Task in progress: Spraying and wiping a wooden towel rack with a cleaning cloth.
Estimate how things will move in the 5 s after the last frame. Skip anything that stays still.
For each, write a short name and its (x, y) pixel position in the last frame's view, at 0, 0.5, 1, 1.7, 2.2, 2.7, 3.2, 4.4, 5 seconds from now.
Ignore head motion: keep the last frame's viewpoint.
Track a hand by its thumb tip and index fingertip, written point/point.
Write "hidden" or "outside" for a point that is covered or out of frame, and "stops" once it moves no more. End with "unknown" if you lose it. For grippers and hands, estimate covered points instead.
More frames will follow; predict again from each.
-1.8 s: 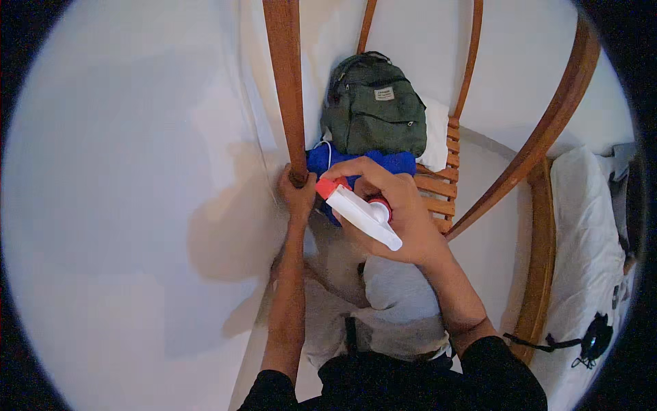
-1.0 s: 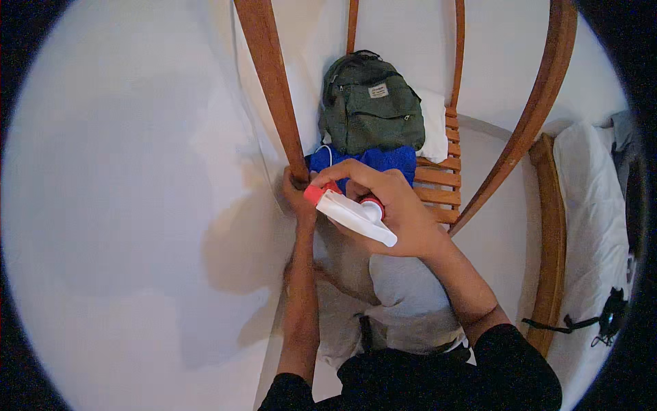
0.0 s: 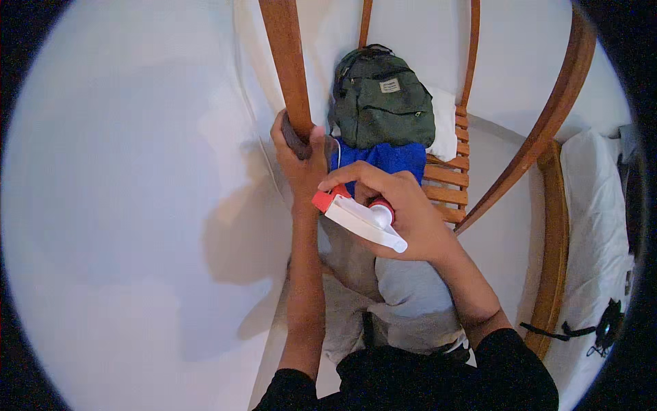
spray bottle with white and red trigger head: (370, 218) (369, 220) (397, 183) (348, 168) (340, 195) (357, 181) (368, 194) (358, 205) (359, 203)
gray-brown cleaning cloth: (295, 142) (294, 199) (376, 213) (349, 254) (320, 229) (317, 194) (327, 191) (324, 195) (326, 201)
long white cable: (256, 134) (227, 151) (331, 96) (340, 99) (363, 78) (373, 109) (377, 119) (369, 103) (371, 103)
left hand: (321, 128)/(290, 116) (294, 190)/(284, 181) (359, 181)/(362, 170) (324, 239)/(321, 234) (302, 236)/(302, 236) (330, 197)/(298, 183) (327, 191)/(304, 183) (324, 202)/(312, 195) (330, 207)/(318, 204)
right hand: (354, 228)/(332, 186) (350, 228)/(333, 194) (355, 195)/(346, 157) (341, 184)/(337, 177) (345, 205)/(337, 188) (359, 190)/(355, 176) (370, 202)/(370, 187) (357, 213)/(353, 200) (356, 213)/(352, 199)

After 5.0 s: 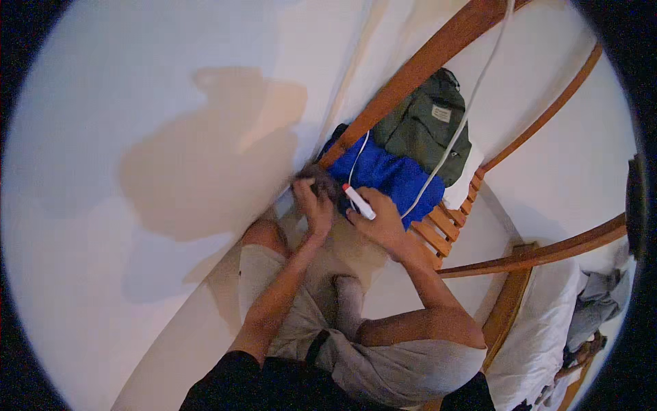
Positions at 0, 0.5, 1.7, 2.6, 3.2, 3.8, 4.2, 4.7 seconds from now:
spray bottle with white and red trigger head: (360, 203) (351, 207) (335, 199) (352, 202) (356, 202) (387, 227) (501, 324) (475, 299)
gray-brown cleaning cloth: (320, 183) (302, 192) (294, 186) (308, 178) (311, 179) (292, 169) (318, 271) (408, 251)
long white cable: (462, 123) (454, 128) (415, 133) (427, 140) (429, 146) (449, 112) (410, 124) (410, 124)
left hand: (320, 190)/(311, 181) (307, 196)/(299, 190) (303, 188)/(293, 177) (306, 177)/(287, 163) (310, 175)/(301, 168) (281, 169)/(270, 154) (307, 284)/(294, 264) (409, 248)/(399, 241)
right hand: (352, 212)/(354, 195) (342, 215)/(344, 199) (332, 210)/(335, 193) (348, 213)/(352, 198) (351, 215)/(354, 199) (359, 249)/(345, 233) (490, 324)/(490, 315) (468, 288)/(467, 279)

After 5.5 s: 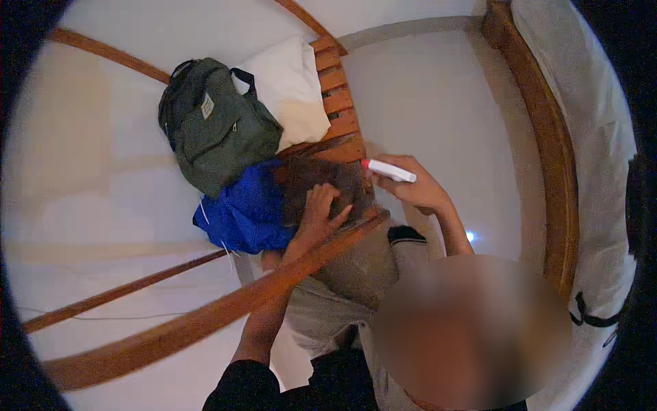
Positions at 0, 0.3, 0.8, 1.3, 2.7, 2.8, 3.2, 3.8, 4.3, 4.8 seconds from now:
spray bottle with white and red trigger head: (395, 175) (407, 199) (396, 209) (398, 196) (383, 162) (382, 163) (405, 180) (392, 153) (389, 206) (393, 211)
gray-brown cleaning cloth: (324, 187) (303, 194) (284, 199) (317, 187) (339, 150) (330, 161) (349, 178) (309, 155) (335, 189) (330, 190)
left hand: (351, 211)/(340, 195) (310, 201)/(299, 195) (286, 211)/(271, 199) (346, 188)/(336, 180) (321, 181)/(321, 166) (317, 196)/(323, 182) (324, 192)/(310, 188) (274, 163)/(241, 146) (306, 201)/(299, 197) (301, 213)/(293, 210)
right hand: (380, 182)/(370, 174) (390, 206)/(390, 201) (369, 215)/(372, 207) (378, 211)/(379, 200) (349, 137)/(357, 133) (349, 144)/(356, 132) (378, 182)/(380, 157) (360, 161)/(365, 133) (363, 219)/(367, 196) (382, 200)/(370, 189)

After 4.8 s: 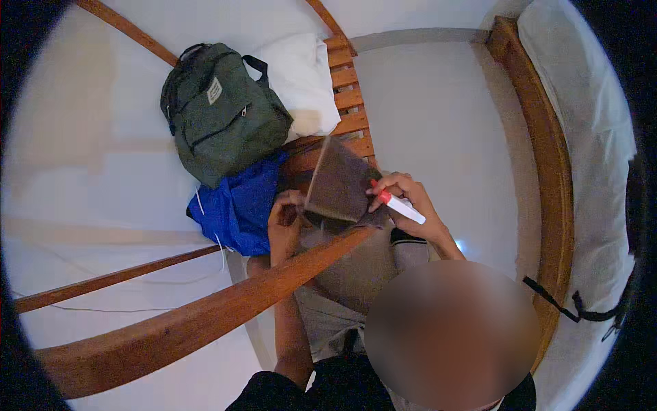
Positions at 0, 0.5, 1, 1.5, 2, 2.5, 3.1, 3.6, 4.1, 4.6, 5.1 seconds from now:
spray bottle with white and red trigger head: (402, 209) (399, 191) (398, 186) (393, 201) (399, 170) (399, 178) (402, 182) (401, 173) (404, 125) (407, 196) (383, 156)
gray-brown cleaning cloth: (339, 185) (338, 192) (332, 172) (335, 173) (333, 167) (331, 171) (341, 165) (343, 172) (320, 161) (330, 152) (330, 160)
left hand: (304, 208)/(297, 204) (318, 203)/(304, 194) (297, 133)/(297, 117) (339, 235)/(337, 218) (317, 197)/(307, 190) (313, 218)/(316, 212) (358, 210)/(362, 196) (344, 208)/(350, 186) (277, 139)/(263, 119) (285, 195)/(282, 190) (300, 158)/(292, 156)
right hand: (391, 197)/(381, 185) (387, 192)/(376, 173) (386, 188)/(374, 179) (393, 208)/(372, 194) (366, 173)/(375, 154) (374, 178)/(377, 160) (382, 189)/(375, 166) (379, 186)/(388, 150) (380, 145)/(374, 102) (379, 196)/(383, 168) (352, 149)/(362, 141)

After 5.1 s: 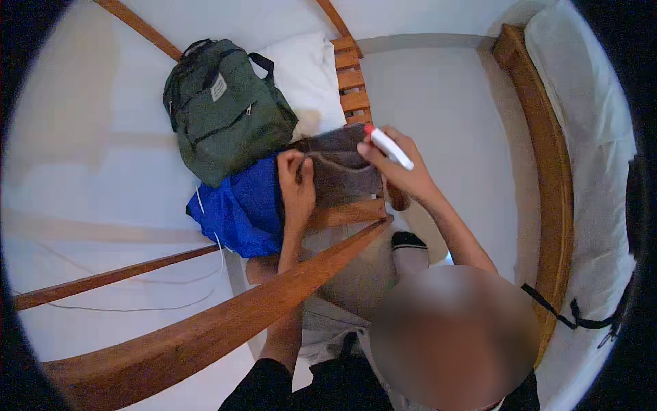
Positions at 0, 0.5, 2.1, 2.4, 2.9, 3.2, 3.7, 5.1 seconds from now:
spray bottle with white and red trigger head: (392, 160) (382, 144) (423, 178) (399, 161) (372, 177) (429, 167) (432, 164) (441, 184)
gray-brown cleaning cloth: (339, 162) (342, 153) (336, 155) (314, 171) (275, 196) (337, 152) (341, 160) (356, 145)
left hand: (308, 159)/(300, 157) (325, 137)/(302, 129) (358, 167)/(353, 140) (341, 196)/(335, 170) (270, 214)/(264, 215) (365, 154)/(354, 131) (343, 188)/(364, 163) (380, 163)/(382, 135)
right hand: (362, 153)/(371, 144) (364, 146)/(375, 129) (397, 163)/(396, 164) (382, 164)/(382, 155) (322, 184)/(327, 161) (416, 165)/(416, 156) (421, 160)/(420, 155) (426, 179)/(426, 174)

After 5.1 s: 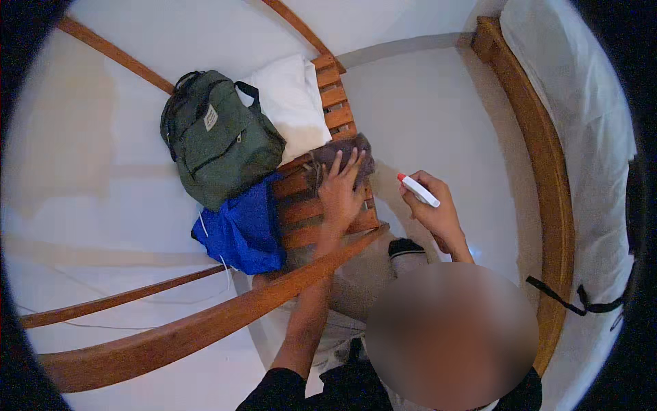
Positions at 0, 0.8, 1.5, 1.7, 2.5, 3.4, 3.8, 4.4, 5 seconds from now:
spray bottle with white and red trigger head: (422, 195) (428, 196) (425, 185) (425, 192) (429, 232) (428, 224) (426, 222) (434, 225) (425, 222)
gray-brown cleaning cloth: (340, 164) (361, 168) (294, 190) (302, 181) (329, 164) (360, 158) (291, 188) (338, 174) (359, 177)
left hand: (364, 179)/(363, 152) (373, 194)/(383, 165) (301, 215)/(305, 187) (318, 200)/(311, 173) (354, 176)/(347, 153) (373, 183)/(379, 159) (303, 205)/(304, 185) (342, 205)/(356, 177) (377, 203)/(377, 177)
right hand: (406, 192)/(407, 186) (406, 183)/(406, 181) (407, 181)/(408, 179) (407, 189)/(407, 186) (410, 219)/(410, 210) (412, 221)/(412, 215) (413, 219)/(413, 216) (419, 222)/(420, 214) (411, 223)/(410, 212)

